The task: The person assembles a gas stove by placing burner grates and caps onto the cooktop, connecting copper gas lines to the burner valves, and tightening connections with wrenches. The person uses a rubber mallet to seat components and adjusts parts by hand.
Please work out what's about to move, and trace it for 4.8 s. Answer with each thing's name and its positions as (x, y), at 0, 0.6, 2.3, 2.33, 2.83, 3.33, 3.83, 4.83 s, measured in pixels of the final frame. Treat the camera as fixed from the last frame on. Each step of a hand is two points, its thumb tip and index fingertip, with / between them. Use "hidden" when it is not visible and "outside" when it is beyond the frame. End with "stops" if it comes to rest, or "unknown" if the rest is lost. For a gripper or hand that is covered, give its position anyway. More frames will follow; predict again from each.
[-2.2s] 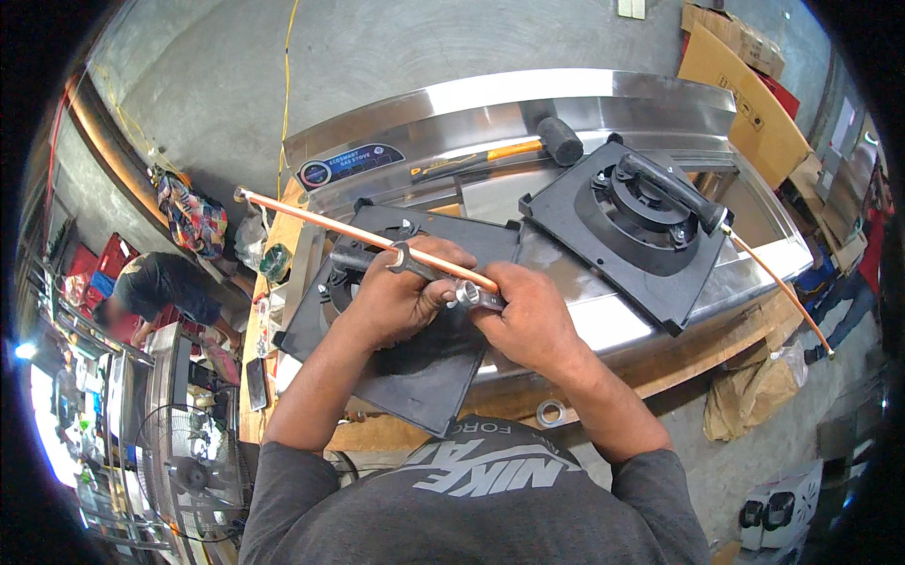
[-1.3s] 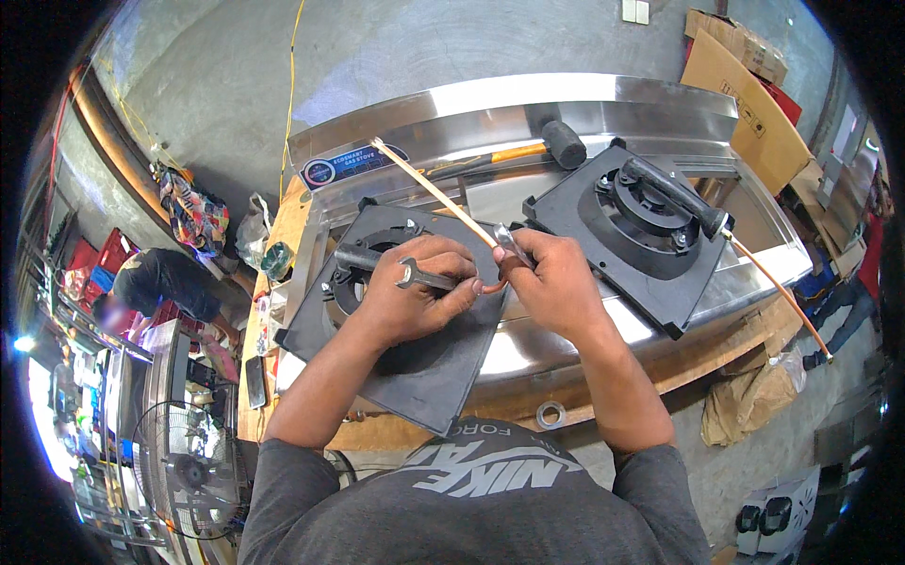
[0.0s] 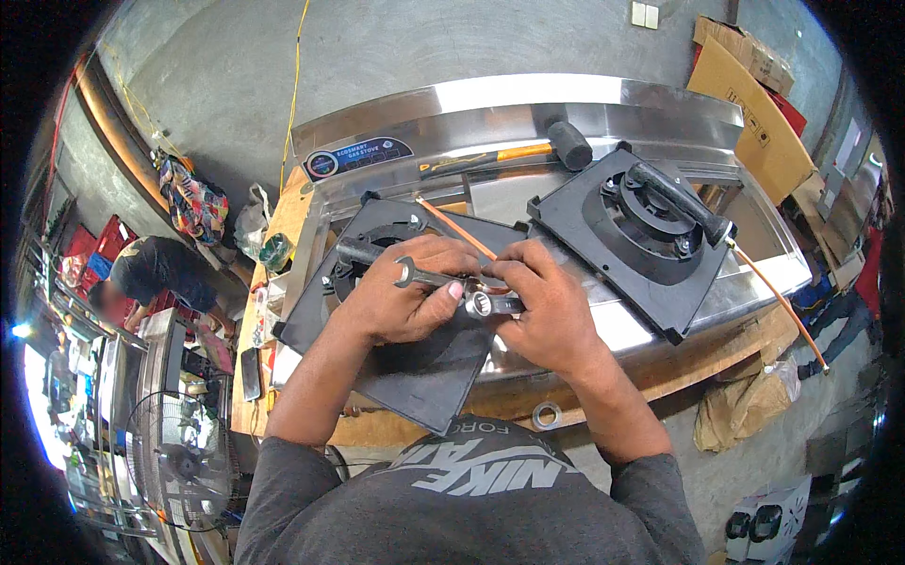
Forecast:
short steel open-end wrench: (428, 278) (438, 282) (451, 290) (453, 288) (440, 284) (446, 280) (433, 302) hidden
long steel combination wrench: (501, 304) (494, 307) (509, 442) (480, 441) (450, 373) (444, 368) (447, 362) (439, 371)
left hand: (463, 291)/(470, 269) (464, 288)/(455, 266) (472, 296)/(456, 279) (475, 295)/(459, 278) (467, 289)/(449, 273) (459, 298)/(454, 274) (444, 330)/(453, 285) (445, 357)/(457, 327)
right hand: (496, 310)/(492, 271) (491, 308)/(485, 281) (476, 447)/(500, 385) (455, 485)/(478, 418) (422, 462)/(434, 416) (411, 441)/(431, 375) (415, 452)/(424, 394) (394, 464)/(381, 394)

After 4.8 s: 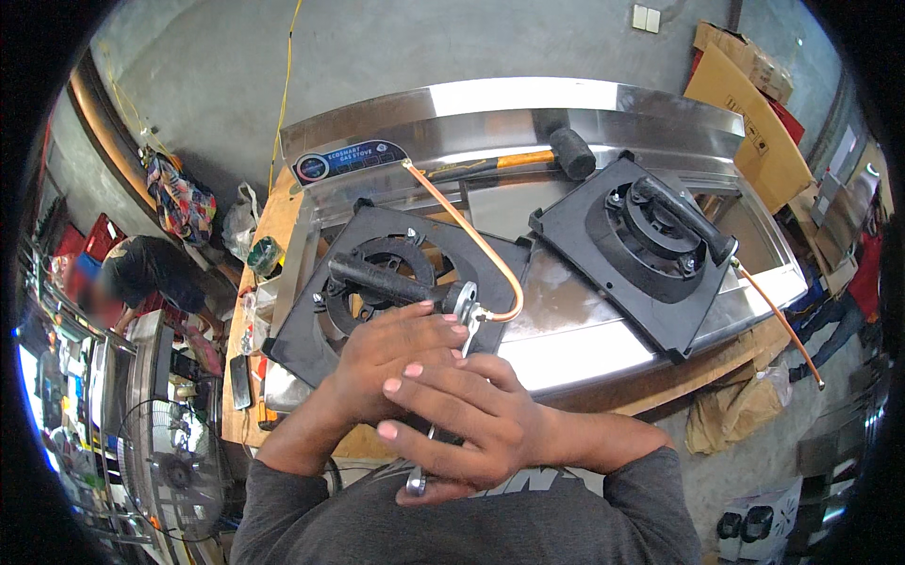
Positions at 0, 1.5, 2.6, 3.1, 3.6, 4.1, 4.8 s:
short steel open-end wrench: hidden (414, 332) (418, 316) (423, 356) hidden hidden hidden
long steel combination wrench: (444, 403) (452, 401) (453, 398) (444, 391) (433, 424) (435, 412) (472, 302)
left hand: (447, 382)/(460, 351) (450, 348)/(443, 305) (460, 307)/(446, 301) (463, 334)/(457, 322) (455, 405)/(461, 324) (445, 409)/(440, 370) (456, 389)/(450, 363)
right hand: (399, 496)/(385, 429) (426, 509)/(401, 470) (430, 495)/(410, 465) (422, 489)/(406, 449) (413, 486)/(389, 404) (397, 489)/(404, 430) (391, 416)/(423, 362)

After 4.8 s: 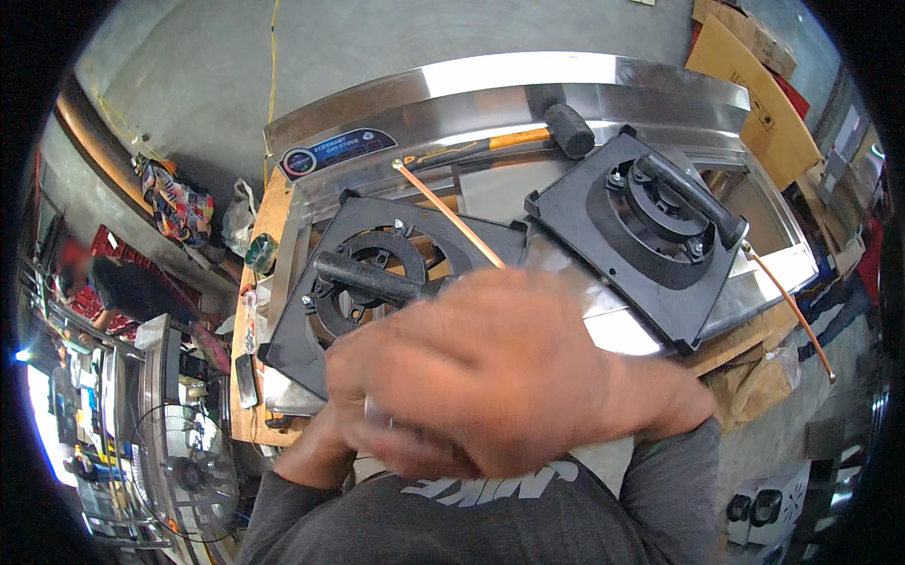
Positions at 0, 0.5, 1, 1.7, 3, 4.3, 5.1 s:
short steel open-end wrench: hidden (425, 376) (431, 342) (473, 329) hidden (518, 360) (506, 373)
long steel combination wrench: (455, 310) (483, 209) (508, 264) (464, 417) (446, 421) (471, 371) (492, 233)
left hand: (450, 392)/(442, 365) (444, 377)/(432, 365) (449, 354)/(439, 341) (472, 352)/(480, 330) (480, 390)/(487, 335) (485, 413)/(486, 357) (476, 405)/(480, 365)
right hand: (369, 437)/(400, 379) (474, 98)/(473, 144) (532, 190)/(496, 185) (476, 443)/(454, 449) (465, 434)/(447, 389) (459, 468)/(450, 430) (516, 129)/(508, 137)

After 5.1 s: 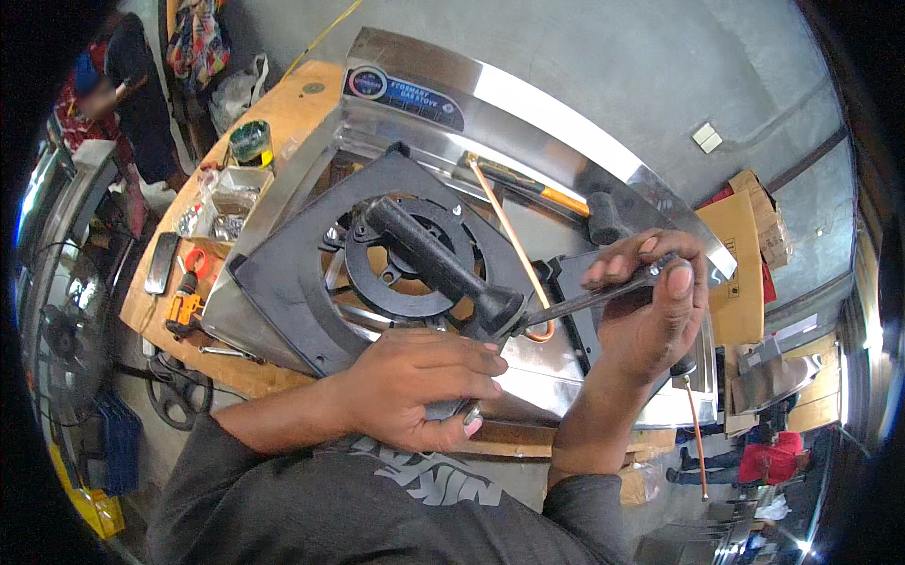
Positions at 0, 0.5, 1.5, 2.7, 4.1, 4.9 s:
black square burner assembly with grate: (389, 282) (389, 282) (389, 282) (384, 294) (430, 172) (396, 195)
bent copper gas tube: (515, 244) (515, 244) (515, 244) (522, 218) hidden hidden
short steel open-end wrench: (478, 395) (476, 380) (514, 349) (559, 388) hidden hidden
long steel combination wrench: (594, 298) (640, 318) hidden (568, 387) hidden hidden
left hand: (472, 421)/(493, 388) (481, 451)/(489, 390) (511, 418)/(526, 353) (356, 237)/(367, 173) (331, 91)/(346, 105) (292, 117)/(308, 125)
right hand: (686, 263)/(653, 245) (747, 322)/(711, 260) (510, 374)/(509, 348) (482, 386)/(486, 337) (598, 137)/(571, 130) (526, 159)/(510, 151)

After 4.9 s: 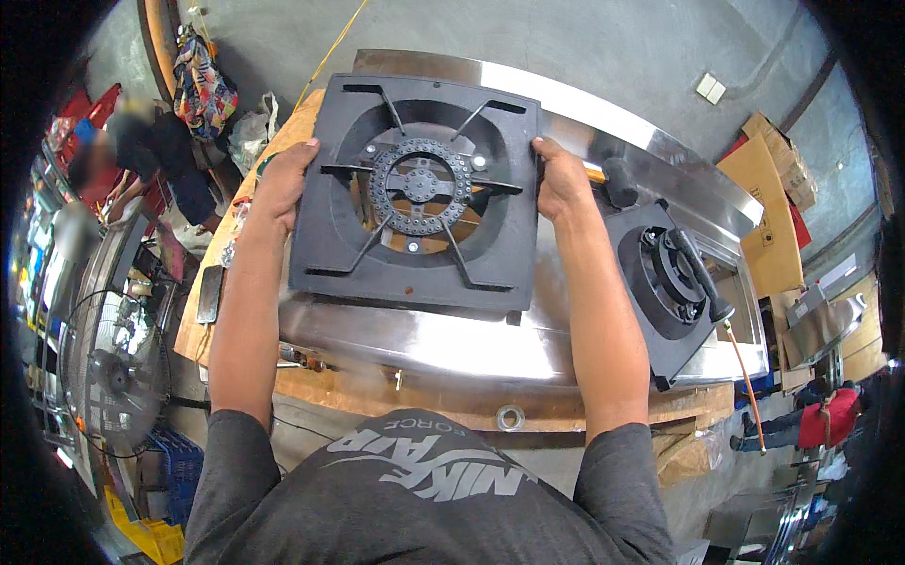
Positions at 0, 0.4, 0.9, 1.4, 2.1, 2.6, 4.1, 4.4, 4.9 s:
black square burner assembly with grate: (420, 191) (408, 203) (412, 218) (423, 215) (418, 222) (418, 225) (418, 232) stops
rubber mallet with yellow handle: (591, 174) (591, 174) (591, 174) (591, 174) (591, 174) (591, 174) (593, 171) (609, 159) (666, 129)
left hand: (313, 141)/(329, 146) (307, 148)/(318, 155) (328, 168)/(326, 162) (343, 165)/(334, 158) (370, 201)/(358, 186) (375, 205)/(361, 197) (411, 231)/(397, 207) (415, 291)/(406, 266) (417, 291)/(394, 252)
right hand: (533, 139)/(517, 135) (503, 162)/(502, 147) (526, 177)/(534, 161) (542, 152)/(550, 144) (479, 217)/(484, 212) (486, 220)/(490, 215) (561, 143)/(573, 158) (609, 142)/(601, 144) (657, 131)/(670, 92)

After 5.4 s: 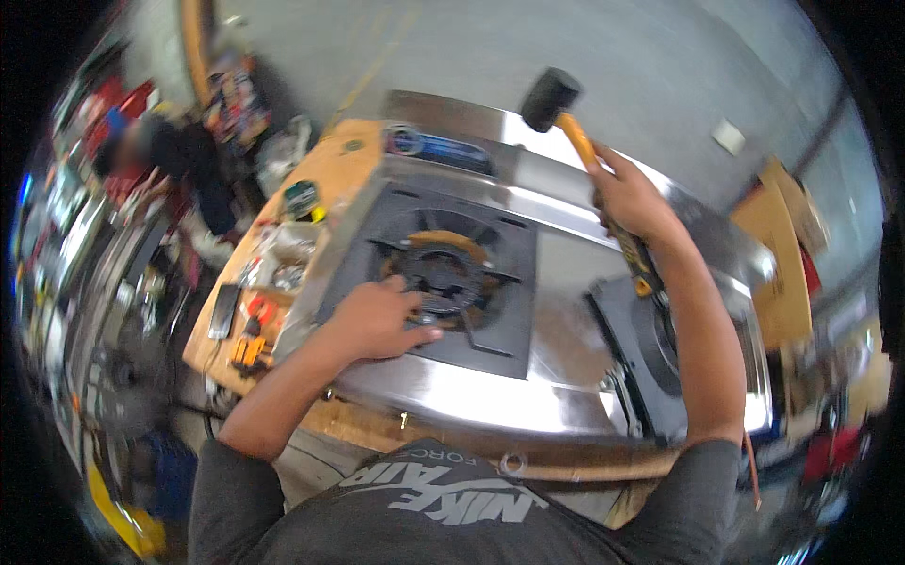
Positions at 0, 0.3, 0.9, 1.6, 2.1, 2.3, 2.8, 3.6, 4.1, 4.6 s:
rubber mallet with yellow handle: (594, 169) (496, 152) (455, 201) (466, 204) (458, 236) (513, 225) (577, 226) (572, 224) (588, 224) (591, 227)
left hand: (436, 337)/(410, 313) (443, 332)/(416, 315) (446, 334)/(421, 315) (416, 312)/(396, 293) (410, 314)/(396, 310) (426, 301)/(414, 294) (425, 299)/(416, 290) (438, 300)/(434, 291) (435, 304)/(434, 295) (434, 310)/(434, 300)
right hand: (585, 168)/(583, 149) (490, 154)/(491, 133) (449, 187)/(445, 159) (465, 221)/(464, 188) (455, 232)/(447, 200) (507, 229)/(499, 204) (576, 244)/(576, 218) (639, 353)/(661, 340) (657, 392)/(665, 388) (655, 379)/(663, 373)

